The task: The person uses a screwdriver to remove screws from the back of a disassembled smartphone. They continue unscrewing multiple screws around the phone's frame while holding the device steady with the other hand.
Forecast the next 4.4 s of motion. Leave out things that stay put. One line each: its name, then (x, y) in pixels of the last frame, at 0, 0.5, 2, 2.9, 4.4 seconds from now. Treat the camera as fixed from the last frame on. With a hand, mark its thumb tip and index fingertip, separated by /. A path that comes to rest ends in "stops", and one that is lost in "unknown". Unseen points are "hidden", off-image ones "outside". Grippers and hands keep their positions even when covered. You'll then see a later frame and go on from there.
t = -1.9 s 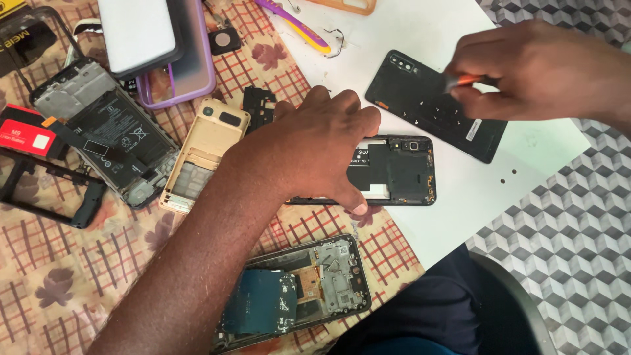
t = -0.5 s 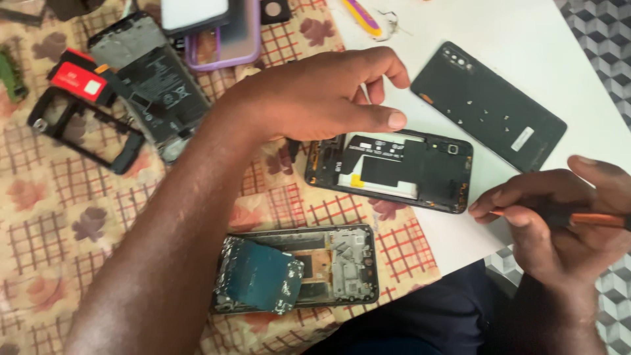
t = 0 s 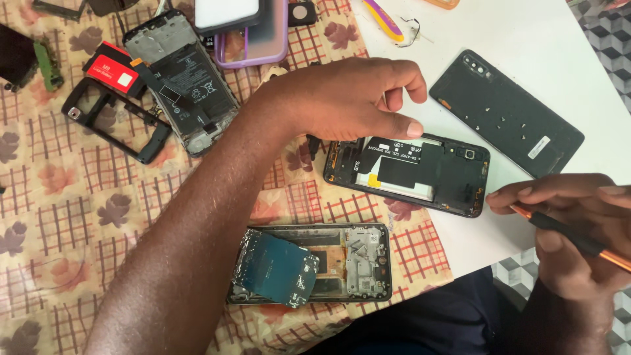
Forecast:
black smartphone with exposed internals: (406, 172) (409, 163) stops
orange and black screwdriver: (582, 242) (615, 201) (574, 204) (568, 192) (562, 193)
left hand: (418, 135)/(413, 99) (413, 152)/(422, 109) (393, 212)/(439, 121) (392, 213)/(435, 122) (392, 214)/(434, 123)
right hand: (544, 221)/(540, 194) (572, 203)/outside (518, 207)/outside (510, 204)/outside (539, 205)/outside

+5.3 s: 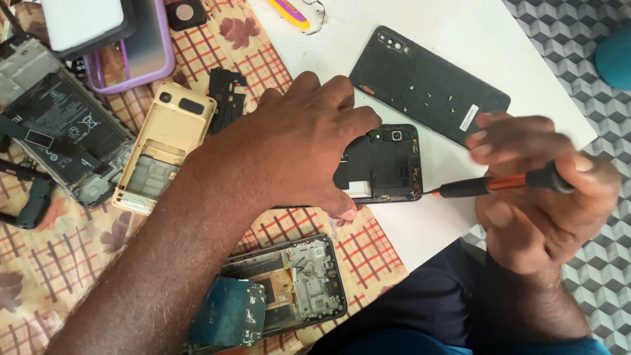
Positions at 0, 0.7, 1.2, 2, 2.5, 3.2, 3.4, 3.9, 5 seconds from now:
orange and black screwdriver: (499, 183) (502, 176) (498, 180) (497, 179) (495, 180) (490, 169) (485, 170) (484, 174) (488, 161)
right hand: (480, 208)/(564, 153) (492, 195)/(566, 156) (469, 201)/(565, 152) (462, 201)/(567, 160) (462, 201)/(561, 156) (452, 189)/(546, 143) (453, 199)/(544, 153) (453, 193)/(537, 144) (469, 176)/(540, 131)

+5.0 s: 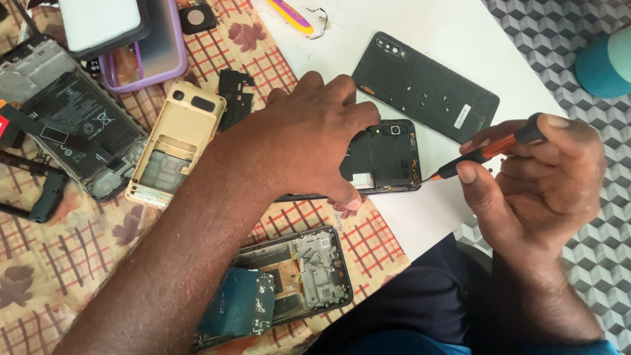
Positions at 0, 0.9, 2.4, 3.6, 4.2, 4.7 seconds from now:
right hand: (469, 168)/(537, 122) (467, 173)/(538, 123) (460, 179)/(559, 126) (470, 174)/(555, 132) (462, 170)/(547, 121) (455, 171)/(549, 127)

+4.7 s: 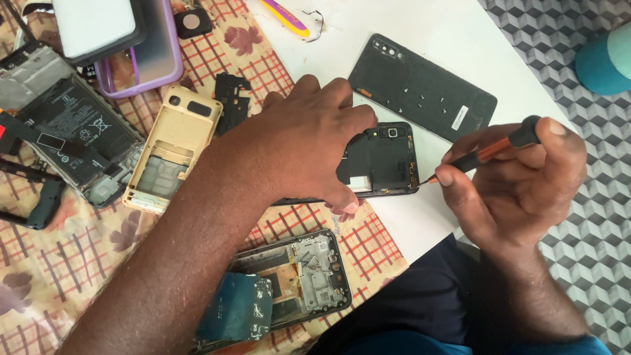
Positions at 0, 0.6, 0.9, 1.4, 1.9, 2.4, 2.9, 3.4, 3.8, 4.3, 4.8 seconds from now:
orange and black screwdriver: (483, 155) (479, 159) (480, 159) (482, 161) (484, 161) (486, 162) (487, 161) (488, 160) (488, 161) (491, 162) (496, 161)
right hand: (452, 171)/(543, 128) (457, 177)/(546, 132) (452, 175)/(544, 133) (461, 181)/(549, 140) (455, 181)/(554, 138) (464, 178)/(553, 135) (458, 177)/(556, 132) (463, 177)/(558, 132) (458, 185)/(560, 135) (466, 176)/(558, 128) (474, 179)/(565, 130)

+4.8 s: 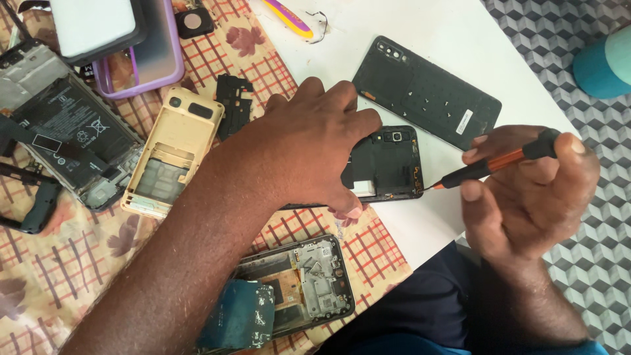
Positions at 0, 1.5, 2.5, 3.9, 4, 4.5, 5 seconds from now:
left hand: (341, 219)/(366, 125) (343, 222)/(369, 126) (344, 223)/(367, 126) (342, 222)/(366, 126) (343, 223)/(367, 126) (342, 224)/(366, 124) (350, 210)/(376, 110)
right hand: (473, 181)/(565, 134) (462, 187)/(567, 157) (467, 186)/(568, 145) (463, 181)/(566, 141) (472, 178)/(564, 136) (471, 177)/(550, 145) (467, 180)/(527, 146)

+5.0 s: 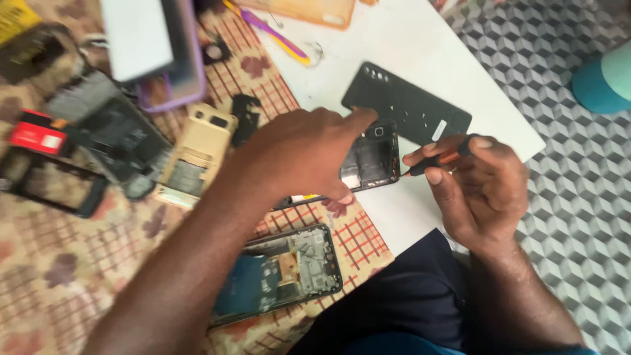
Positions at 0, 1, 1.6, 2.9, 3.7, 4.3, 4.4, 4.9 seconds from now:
black smartphone with exposed internals: (337, 164) (387, 114) (384, 122) (362, 133) (399, 97) (359, 105) (361, 109) (346, 113)
orange and black screwdriver: (442, 159) (564, 115) (525, 110) (488, 130) (529, 137) (466, 151) (466, 146) (513, 133)
left hand: (335, 206)/(357, 119) (405, 116)/(405, 109) (391, 120)/(394, 115) (378, 151)/(370, 107) (418, 93)/(401, 49) (389, 130)/(374, 100) (392, 141)/(377, 102) (376, 148)/(368, 121)
right hand: (433, 173)/(467, 138) (542, 111)/(625, 109) (508, 110)/(579, 88) (471, 131)/(540, 116) (500, 135)/(527, 116) (426, 160)/(425, 144) (427, 156)/(424, 140) (511, 124)/(487, 116)

